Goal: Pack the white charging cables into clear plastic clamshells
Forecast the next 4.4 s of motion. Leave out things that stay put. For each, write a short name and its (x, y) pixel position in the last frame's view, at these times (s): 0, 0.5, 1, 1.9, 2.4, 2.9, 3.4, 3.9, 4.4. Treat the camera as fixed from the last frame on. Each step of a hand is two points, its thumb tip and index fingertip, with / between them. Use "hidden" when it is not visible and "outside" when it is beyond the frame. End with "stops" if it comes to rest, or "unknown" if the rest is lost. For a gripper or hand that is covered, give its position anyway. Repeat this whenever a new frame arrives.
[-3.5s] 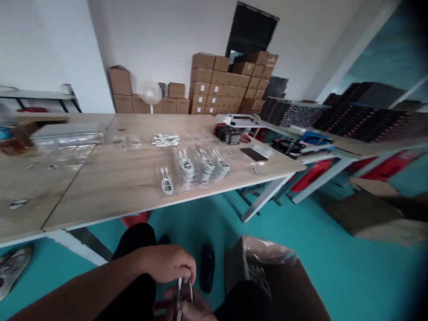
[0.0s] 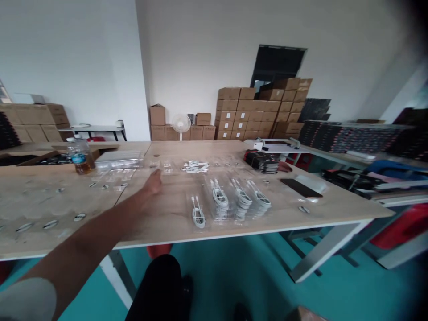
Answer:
clear plastic clamshell: (154, 167) (155, 175) (208, 313) outside outside outside outside outside outside
left hand: (164, 179)/(165, 171) (157, 182)/(161, 182) outside outside/(216, 320) outside outside outside/(214, 300) outside (210, 319)/outside

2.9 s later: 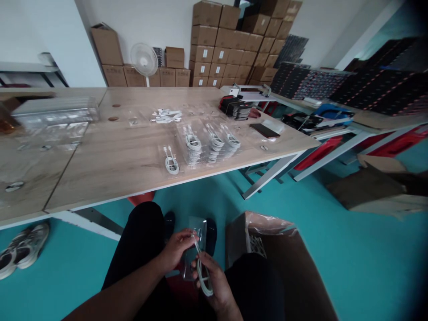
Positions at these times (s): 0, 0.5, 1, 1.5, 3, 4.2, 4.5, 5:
coiled white charging cable: (202, 258) (202, 253) (193, 269) (189, 252) (189, 258) (187, 263) (186, 262) (191, 266)
clear plastic clamshell: (195, 250) (192, 250) (190, 251) (183, 250) (184, 250) (186, 254) (185, 254) (192, 258)
left hand: (196, 237)/(198, 238) (194, 237)/(192, 221) (194, 236)/(191, 238) (189, 232)/(185, 238) unknown

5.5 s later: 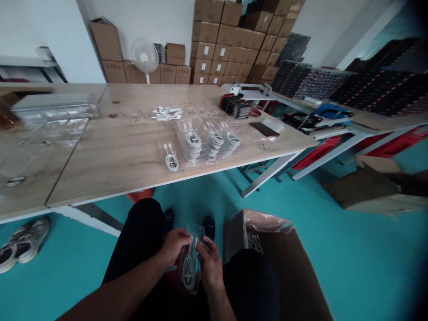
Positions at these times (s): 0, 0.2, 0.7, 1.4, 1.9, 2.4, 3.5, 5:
coiled white charging cable: (189, 265) (189, 264) (193, 246) (193, 246) (191, 237) (191, 245) (191, 265) (193, 265)
clear plastic clamshell: (190, 259) (190, 258) (193, 242) (193, 242) (190, 233) (192, 239) (193, 257) (194, 257)
left hand: (194, 238)/(189, 237) (195, 238)/(192, 238) (193, 234)/(192, 232) (194, 235)/(193, 233) (187, 226)/(186, 225) (192, 232)/(191, 227) (198, 252)/(200, 235) (196, 251)/(200, 235)
right hand: (198, 242)/(205, 237) (200, 241)/(205, 237) (196, 245)/(197, 243) (199, 242)/(198, 245) unknown

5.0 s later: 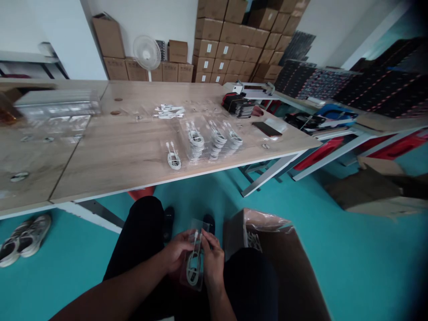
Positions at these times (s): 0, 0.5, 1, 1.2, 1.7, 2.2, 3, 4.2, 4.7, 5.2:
coiled white charging cable: (194, 262) (194, 262) (193, 262) (189, 261) (188, 263) (189, 269) (189, 260) (186, 260) (189, 268) (187, 253)
clear plastic clamshell: (195, 255) (194, 254) (193, 254) (191, 252) (190, 255) (190, 264) (190, 252) (188, 251) (191, 262) (189, 243)
left hand: (197, 249)/(201, 233) (197, 247)/(199, 231) (198, 245)/(199, 232) (198, 242)/(196, 232) (196, 245)/(195, 233) (197, 252)/(200, 239) (197, 243)/(197, 229) (195, 241)/(194, 230) (198, 249)/(199, 248) (197, 248)/(196, 252)
right hand: (203, 235)/(202, 231) (201, 234)/(201, 231) (202, 235)/(204, 228) (199, 236)/(198, 231) (197, 238)/(197, 233) (201, 243)/(201, 241) (199, 234)/(199, 227) (198, 236)/(199, 230) (206, 243)/(206, 243) (203, 245)/(202, 254)

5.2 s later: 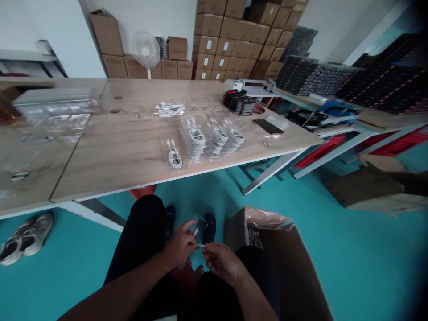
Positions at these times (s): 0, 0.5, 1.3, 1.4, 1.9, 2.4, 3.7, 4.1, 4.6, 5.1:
coiled white charging cable: (189, 251) (182, 270) (193, 259) (193, 259) (194, 249) (191, 250) (192, 247) (192, 245) (196, 247) (193, 243)
clear plastic clamshell: (191, 242) (186, 265) (194, 250) (194, 250) (194, 242) (192, 242) (192, 241) (192, 237) (197, 239) (194, 235)
left hand: (199, 247)/(198, 250) (199, 250)/(197, 240) (195, 244)/(202, 238) (196, 243)/(204, 236) (196, 235)/(187, 213) (195, 237)/(192, 219) (193, 238)/(196, 218) (191, 234)/(193, 212) (197, 240)/(196, 215) (195, 235)/(188, 213)
right hand: (205, 243)/(204, 252) (196, 258)/(186, 257) (198, 233)/(199, 233) (198, 233)/(198, 229) (205, 233)/(205, 222) (199, 234)/(198, 228) (199, 232)/(196, 225) (200, 242)/(196, 231) (202, 238)/(200, 230) (199, 245)/(200, 234)

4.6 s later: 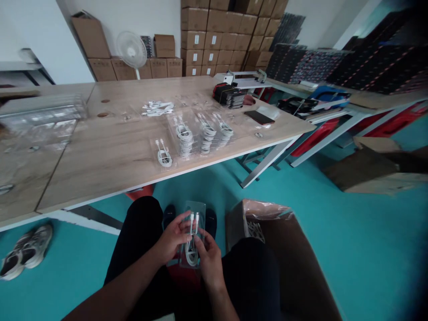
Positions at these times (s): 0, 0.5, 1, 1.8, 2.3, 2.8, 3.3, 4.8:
coiled white charging cable: (192, 244) (190, 241) (192, 235) (194, 239) (195, 257) (191, 263) (189, 262) (185, 258)
clear plastic clamshell: (193, 236) (190, 233) (195, 230) (196, 234) (197, 250) (192, 254) (190, 253) (187, 249)
left hand: (192, 237)/(191, 212) (190, 233)/(184, 211) (189, 244)/(192, 225) unknown
right hand: (197, 235)/(196, 227) (194, 242)/(196, 231) (195, 239)/(199, 230) (196, 239)/(198, 236) (206, 231)/(205, 225) (201, 230)/(196, 226) (200, 229)/(193, 227) (197, 234)/(201, 221)

